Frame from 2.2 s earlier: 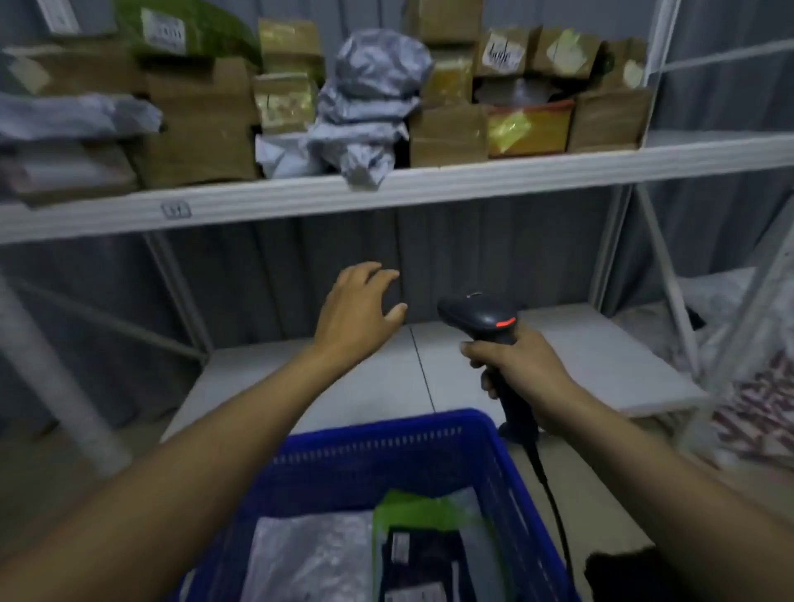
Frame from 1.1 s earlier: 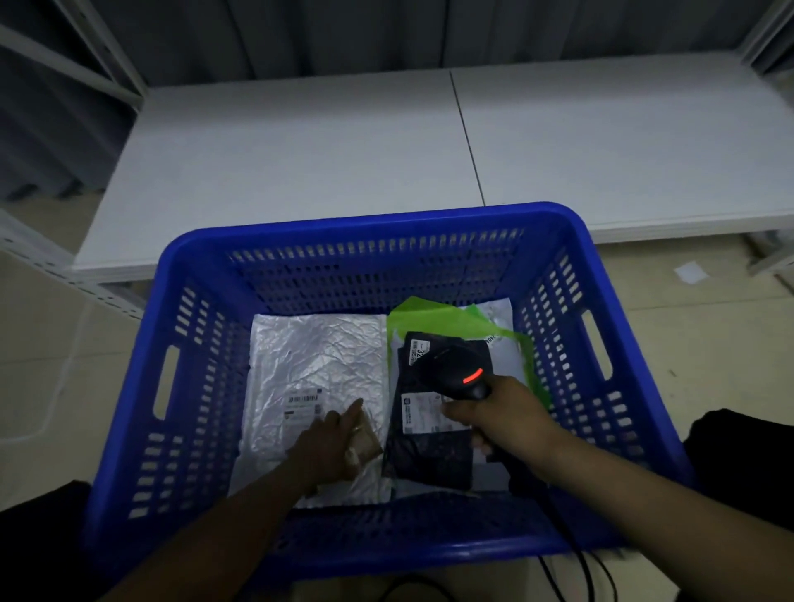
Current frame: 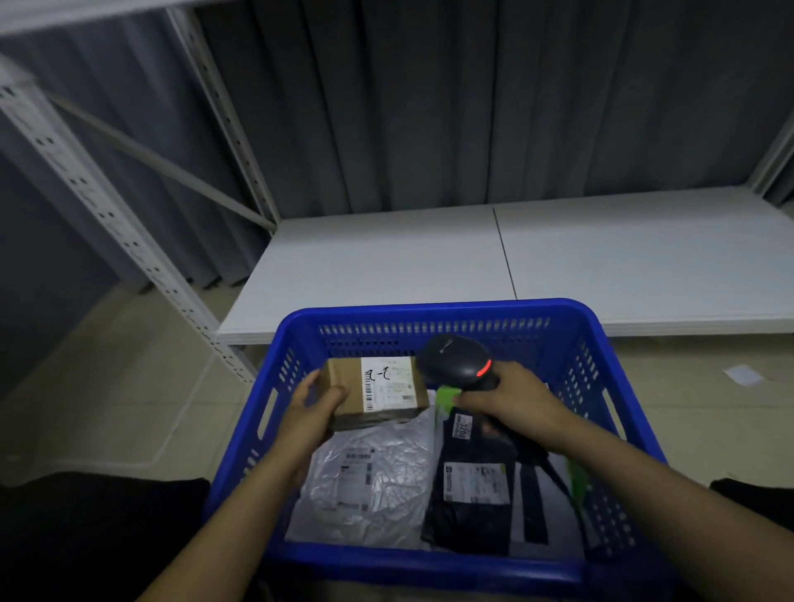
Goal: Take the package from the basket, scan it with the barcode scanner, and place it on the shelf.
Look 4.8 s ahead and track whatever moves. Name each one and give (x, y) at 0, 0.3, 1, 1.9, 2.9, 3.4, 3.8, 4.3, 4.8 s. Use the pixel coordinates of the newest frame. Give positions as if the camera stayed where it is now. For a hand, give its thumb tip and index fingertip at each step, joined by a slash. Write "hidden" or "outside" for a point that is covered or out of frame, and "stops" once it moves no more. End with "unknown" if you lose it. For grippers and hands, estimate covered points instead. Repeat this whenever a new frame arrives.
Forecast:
black barcode scanner: (465, 370) (455, 412) (466, 402) outside outside outside outside (641, 302) (571, 394)
small cardboard box: (375, 389) (360, 411) (380, 409) (580, 113) outside outside outside hidden hidden
left hand: (345, 385)/(324, 367) (334, 389)/(311, 376) (351, 384)/(332, 370) (553, 175)/(468, 4) outside outside outside (508, 288)/(493, 247) (476, 464)/(465, 439)
right hand: (453, 401)/(460, 395) (461, 439)/(477, 425) (473, 434)/(484, 426) (717, 80)/(735, 60) outside outside outside (603, 333)/(624, 338) (551, 411)/(563, 412)

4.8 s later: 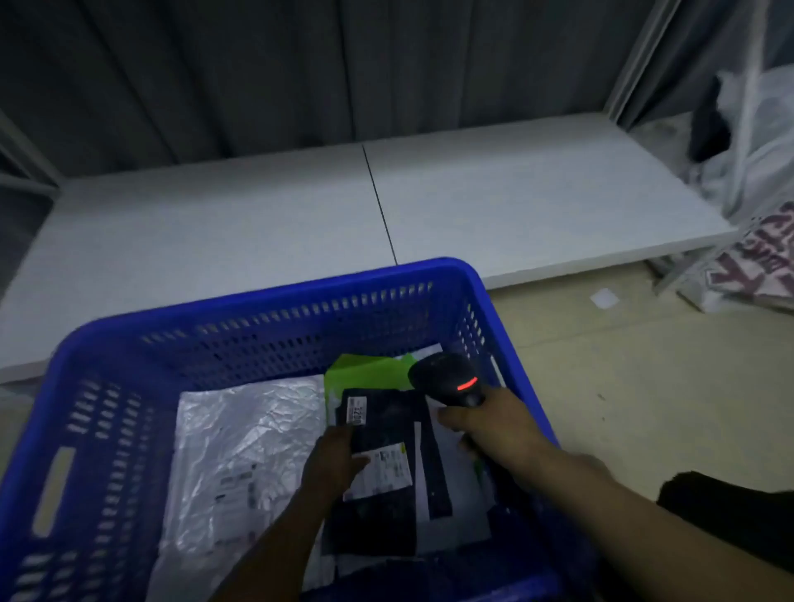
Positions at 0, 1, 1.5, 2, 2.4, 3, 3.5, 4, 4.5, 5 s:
black barcode scanner: (455, 390) (437, 379) (421, 327) (361, 391) (363, 407) (430, 290) (501, 173) (470, 196) (446, 196) (447, 351)
long black mailer with yellow-marked label: (376, 472) (360, 446) (330, 453) (157, 431) (137, 428) (239, 318) (367, 207) (358, 234) (345, 222) (342, 219)
left hand: (371, 461)/(359, 432) (326, 422)/(324, 415) (307, 463)/(275, 414) (106, 388)/(134, 312) (89, 377)/(119, 303) (189, 289)/(190, 220) (343, 187)/(325, 147) (340, 229)/(334, 225) (350, 237)/(329, 214) (374, 435)/(363, 403)
right hand: (435, 414)/(448, 413) (406, 393)/(410, 389) (377, 350)/(374, 355) (364, 434)/(377, 420) (377, 454)/(381, 431) (414, 332)/(433, 332) (478, 187)/(481, 191) (450, 206)/(451, 211) (429, 215)/(438, 219) (429, 370)/(436, 375)

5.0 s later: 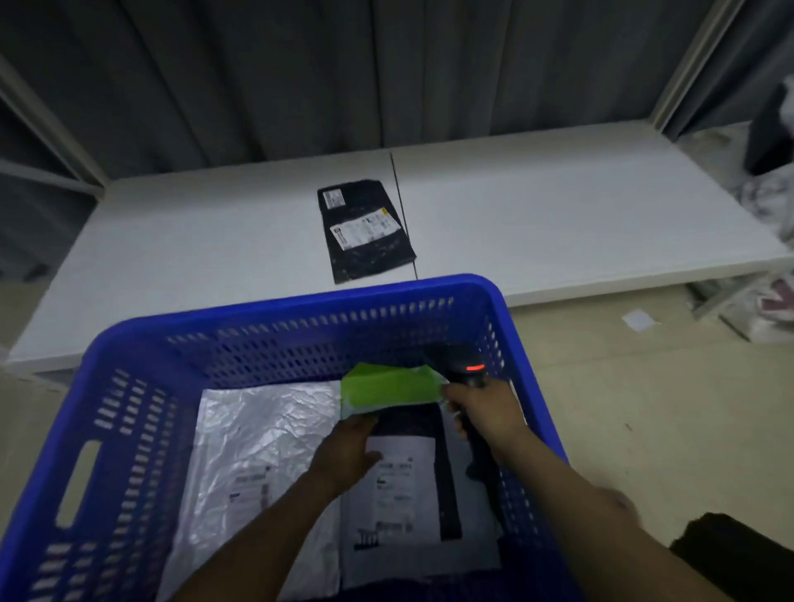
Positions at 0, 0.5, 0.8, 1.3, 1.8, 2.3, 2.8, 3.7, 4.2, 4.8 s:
black barcode scanner: (462, 375) (470, 413) (464, 402) (428, 391) (395, 395) (335, 414) (335, 381) (477, 219) (462, 246) (467, 407)
small white mailer: (397, 493) (401, 495) (395, 473) (281, 548) (152, 430) (138, 427) (167, 388) (370, 227) (373, 235) (373, 235)
black mailer with 2003 sticker: (419, 428) (419, 428) (419, 428) (419, 428) (419, 428) (419, 428) (419, 428) (419, 428) (419, 428) (403, 475)
left hand: (384, 450)/(376, 415) (365, 504)/(365, 489) (375, 463)/(370, 460) (272, 440)/(219, 351) (149, 451)/(141, 441) (133, 449)/(121, 454) (152, 420)/(146, 412) (354, 242)/(336, 214) (357, 272)/(357, 253) (384, 456)/(352, 428)
right hand: (442, 393)/(449, 399) (452, 429)/(456, 437) (447, 422)/(452, 426) (388, 439)/(375, 415) (358, 432)/(363, 430) (307, 456)/(319, 470) (307, 421)/(321, 426) (448, 233)/(452, 245) (439, 265)/(444, 277) (445, 417)/(445, 424)

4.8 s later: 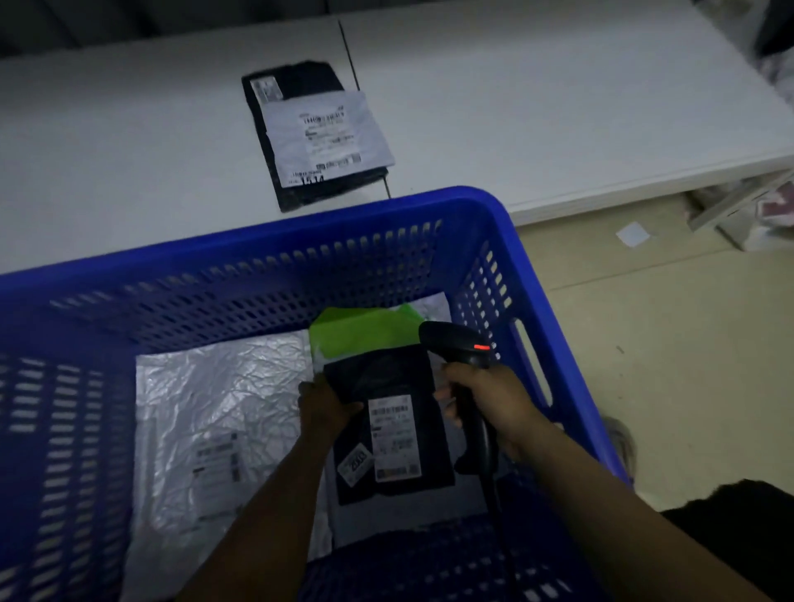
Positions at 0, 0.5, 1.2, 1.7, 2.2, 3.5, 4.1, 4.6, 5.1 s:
black barcode scanner: (464, 357) (443, 358) (412, 545) hidden hidden (440, 135) (425, 255) (459, 361) (429, 353)
black mailer with 2003 sticker: (387, 425) (367, 411) hidden outside outside (320, 145) (312, 148) stops
large gray mailer: (409, 506) (409, 506) (409, 506) (409, 506) (409, 506) (409, 506) (409, 506) (407, 443) (377, 446)
left hand: (364, 407)/(324, 379) (340, 390)/(341, 387) outside outside outside (294, 150)/(247, 95) (307, 285)/(306, 261) (356, 394)/(340, 350) (322, 376)/(332, 369)
right hand: (438, 371)/(439, 381) (418, 376)/(419, 381) outside/(299, 547) outside unknown

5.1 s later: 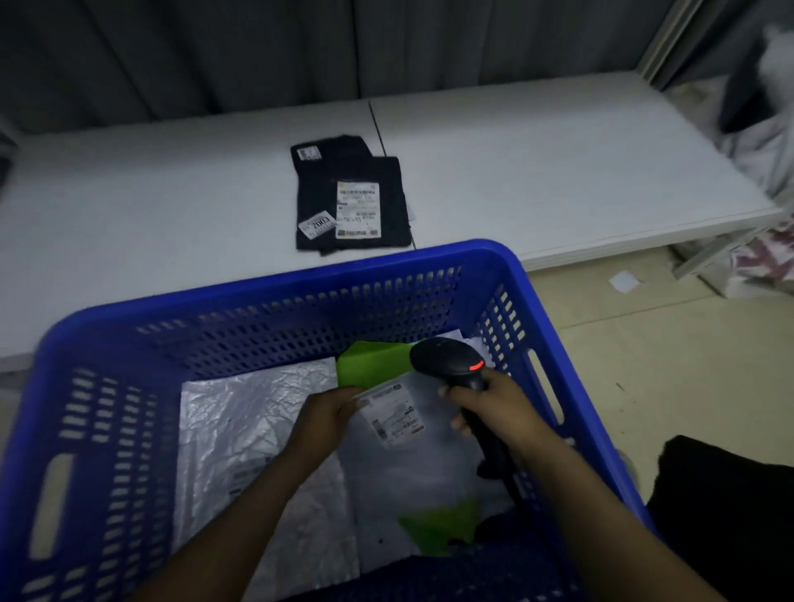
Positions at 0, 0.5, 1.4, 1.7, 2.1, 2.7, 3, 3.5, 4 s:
black barcode scanner: (457, 375) (502, 416) outside outside outside (453, 417) (507, 233) (472, 151) (451, 206)
large gray mailer: (409, 459) (341, 472) (126, 569) (87, 574) (78, 561) (152, 517) (233, 294) (354, 190) (355, 199)
left hand: (354, 400)/(362, 393) (244, 447)/(218, 367) outside outside outside (82, 365)/(87, 406) (169, 120)/(209, 115) (274, 136)/(282, 141) (312, 222)/(299, 210)
right hand: (442, 394)/(446, 390) (429, 462)/(448, 439) outside outside outside (402, 475)/(439, 494) (461, 266)/(473, 286) (446, 170)/(452, 184) (432, 225)/(437, 235)

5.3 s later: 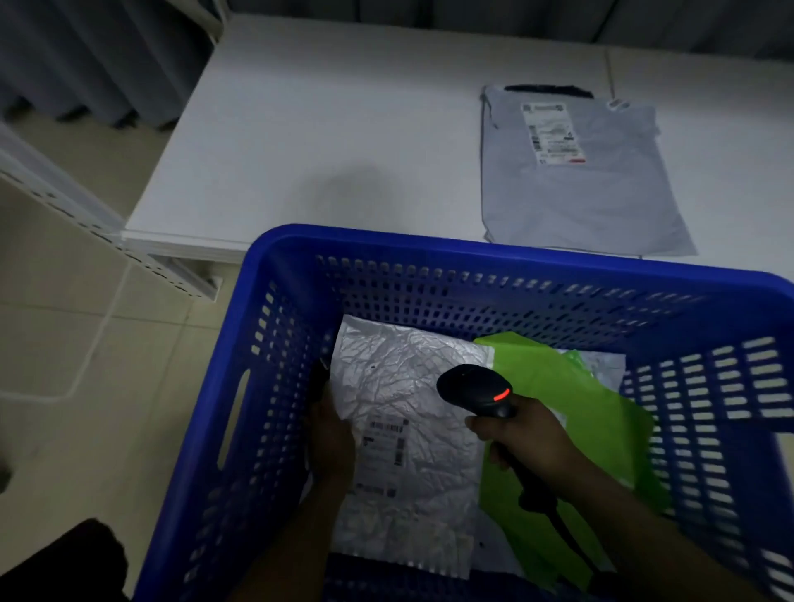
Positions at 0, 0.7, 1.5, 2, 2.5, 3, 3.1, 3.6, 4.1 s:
black barcode scanner: (484, 402) (591, 470) hidden hidden hidden (667, 25) (604, 38) (525, 128) (546, 147)
shiny white bubble mailer: (403, 441) (406, 518) hidden hidden hidden (379, 59) (374, 51) (387, 128) (375, 95)
left hand: (345, 422)/(331, 390) (356, 410)/(369, 424) unknown
right hand: (468, 424)/(477, 423) (550, 499)/(569, 506) unknown

